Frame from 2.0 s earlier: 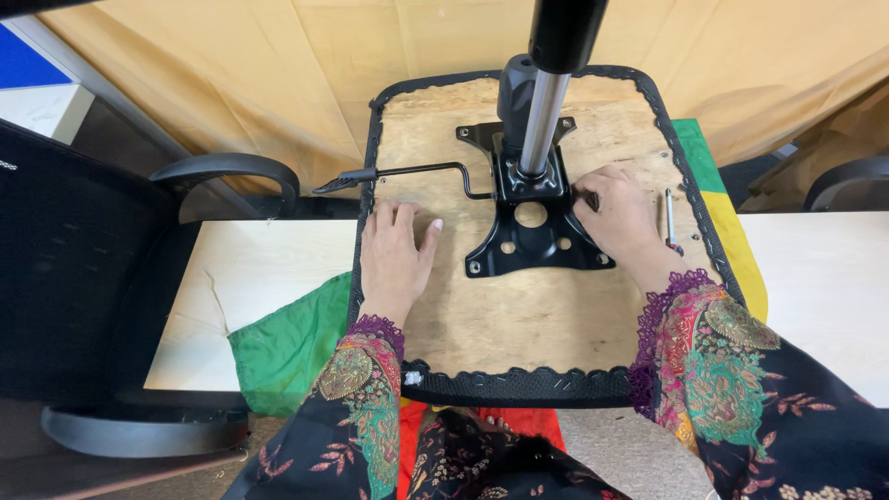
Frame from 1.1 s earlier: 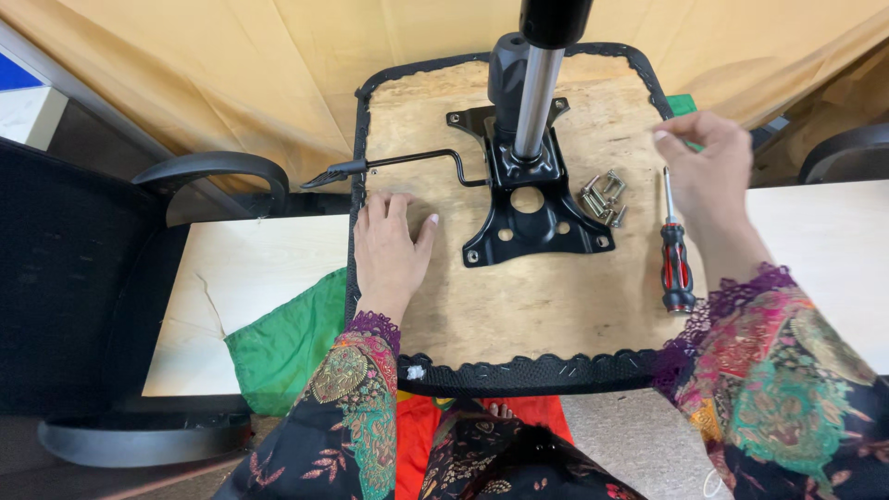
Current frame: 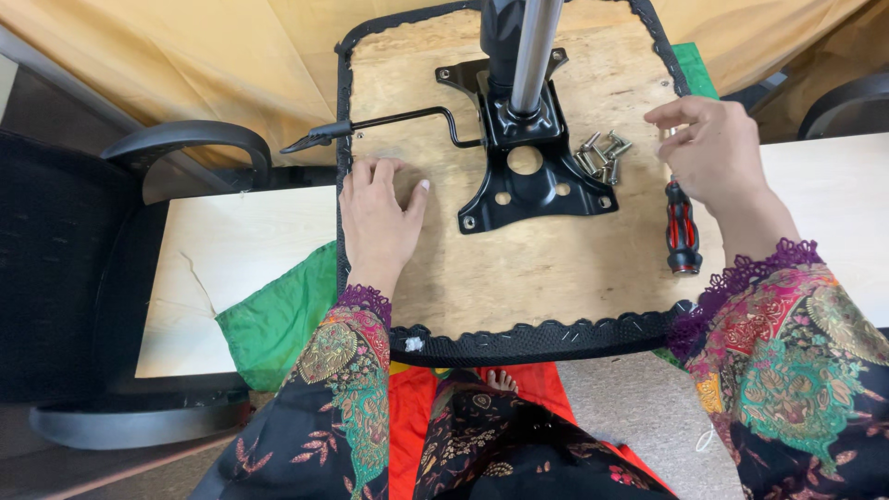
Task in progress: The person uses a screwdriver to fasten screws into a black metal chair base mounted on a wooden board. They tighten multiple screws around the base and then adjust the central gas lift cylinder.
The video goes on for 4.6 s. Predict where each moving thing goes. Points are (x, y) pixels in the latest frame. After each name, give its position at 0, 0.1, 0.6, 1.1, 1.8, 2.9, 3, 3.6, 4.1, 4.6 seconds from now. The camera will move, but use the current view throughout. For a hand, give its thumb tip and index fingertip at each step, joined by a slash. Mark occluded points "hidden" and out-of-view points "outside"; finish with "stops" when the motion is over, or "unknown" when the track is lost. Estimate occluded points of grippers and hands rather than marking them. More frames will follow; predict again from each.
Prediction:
left hand: (423, 185)/(401, 167) (423, 185)/(401, 167) (423, 185)/(401, 167) (422, 187)/(400, 168) (419, 186)/(401, 167) (566, 111)/(579, 188) (561, 117)/(579, 185) (568, 155)/(585, 126) (638, 186)/(565, 131) (665, 231)/(656, 219)
right hand: (667, 147)/(651, 120) (673, 145)/(662, 122) (630, 155)/(626, 140) (589, 150)/(581, 143) (586, 113)/(588, 111) (623, 121)/(501, 116) (628, 118)/(497, 118) (541, 136)/(533, 184) (521, 132)/(533, 123) (581, 72)/(581, 91)

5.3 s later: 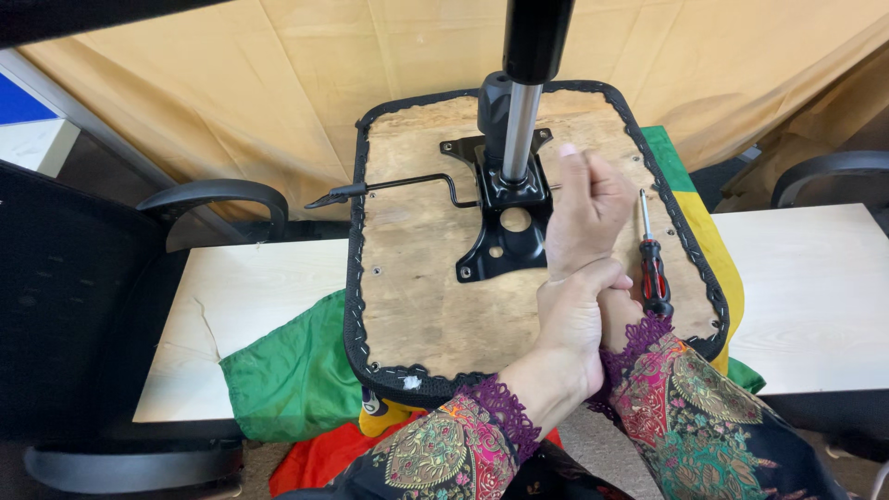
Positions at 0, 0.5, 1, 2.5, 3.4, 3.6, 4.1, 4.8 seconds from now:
left hand: (621, 266)/(621, 268) (628, 262)/(617, 266) (412, 221)/(404, 223) (419, 215)/(409, 215) stops
right hand: (517, 170)/(530, 208) (591, 143)/(586, 170) (567, 188)/(554, 173) (550, 124)/(550, 116) (559, 127)/(549, 113) (563, 132)/(549, 119) (617, 111)/(617, 100) (636, 280)/(654, 233)

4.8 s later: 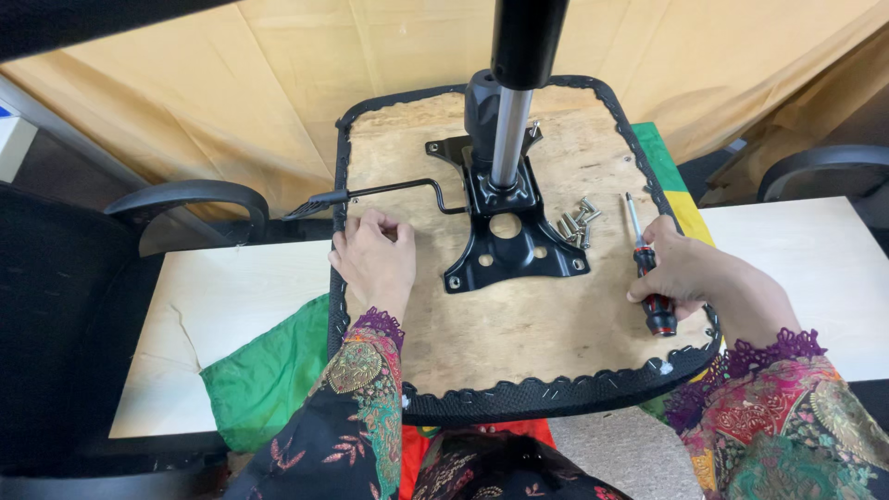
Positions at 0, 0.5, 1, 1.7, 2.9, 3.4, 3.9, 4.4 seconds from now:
red and black screwdriver: (645, 261) (653, 144) (594, 66) (582, 64) (605, 79) (594, 74) (582, 66) (564, 53)
right hand: (633, 294)/(651, 243) (664, 145)/(684, 129) (603, 49)/(635, 20) (587, 49)/(614, 20) (615, 64)/(642, 42) (603, 61)/(629, 35) (589, 50)/outside (573, 24)/outside

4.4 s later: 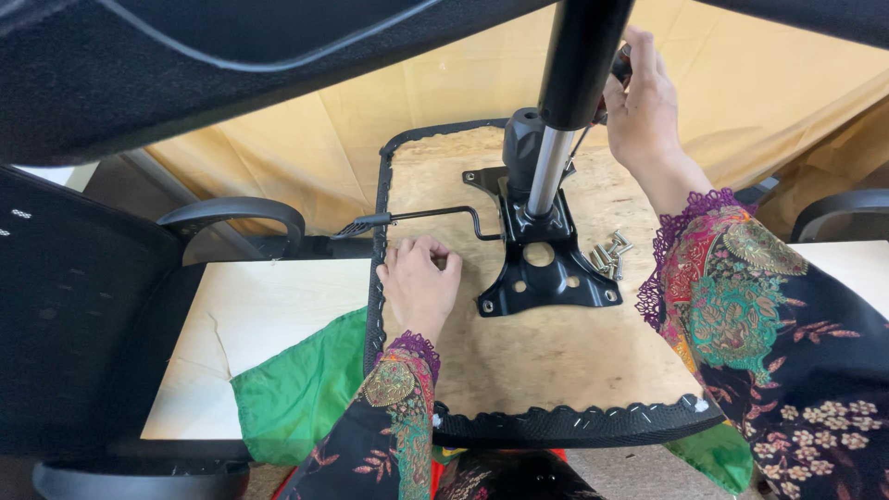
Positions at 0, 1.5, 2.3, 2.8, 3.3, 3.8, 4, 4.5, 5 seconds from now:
red and black screwdriver: (603, 106) (611, 78) (610, 80) (611, 75) (610, 71) (610, 73) (609, 74) (615, 62) (619, 63)
right hand: (612, 80)/(622, 38) (614, 46)/(611, 12) (617, 60)/(626, 20) (607, 55)/(621, 35) (603, 50)/(612, 28) (615, 44)/(613, 12) (603, 46)/(610, 28) stops

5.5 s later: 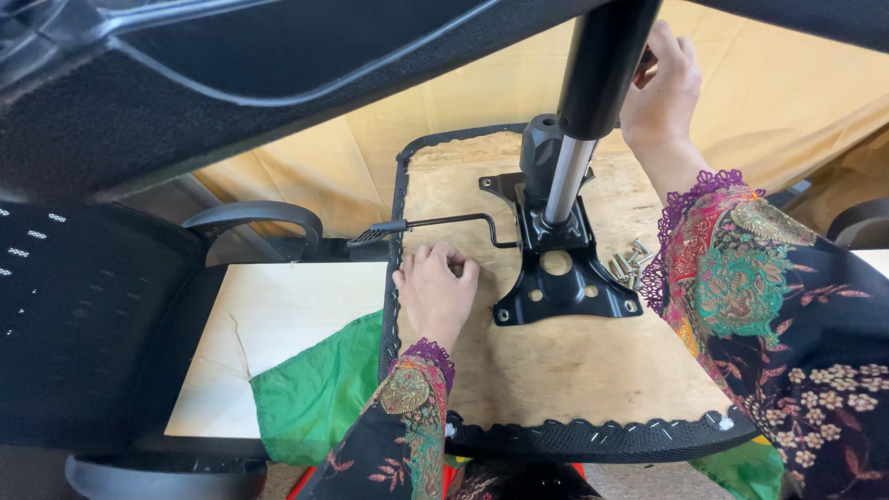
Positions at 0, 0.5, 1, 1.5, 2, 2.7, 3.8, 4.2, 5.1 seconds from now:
right hand: (625, 63)/(629, 36) (632, 62)/(650, 19) (628, 64)/(644, 22) (642, 58)/(644, 26) (621, 59)/(629, 36) (618, 64)/(631, 24) (611, 60)/(626, 31) (628, 65)/(642, 42) (616, 77)/(628, 32)

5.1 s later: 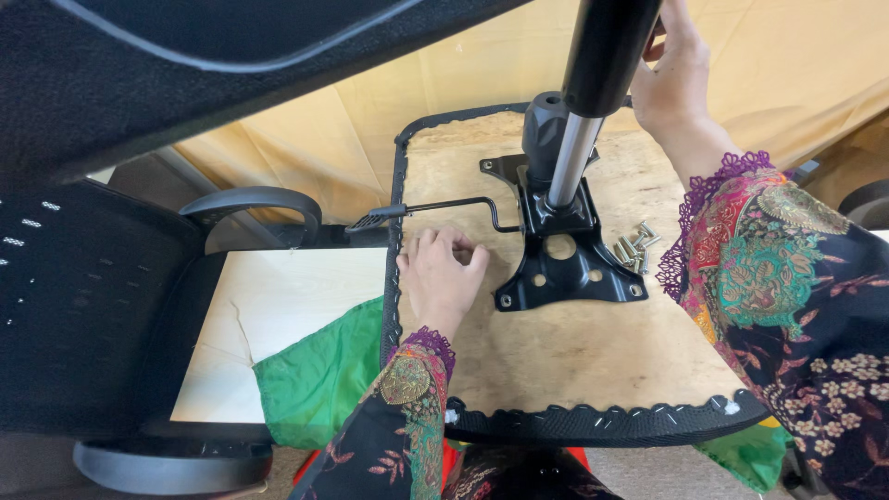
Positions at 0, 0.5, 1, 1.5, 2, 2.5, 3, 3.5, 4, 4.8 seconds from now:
left hand: (482, 251)/(467, 250) (537, 294)/(509, 252) stops
right hand: (624, 46)/outside (621, 55)/(628, 17) (638, 46)/(646, 39) (623, 48)/(633, 37) (630, 29)/(625, 18) (614, 37)/(626, 7) (619, 35)/(617, 15) (624, 25)/(629, 6) (627, 27)/(624, 14) (614, 45)/(625, 25)

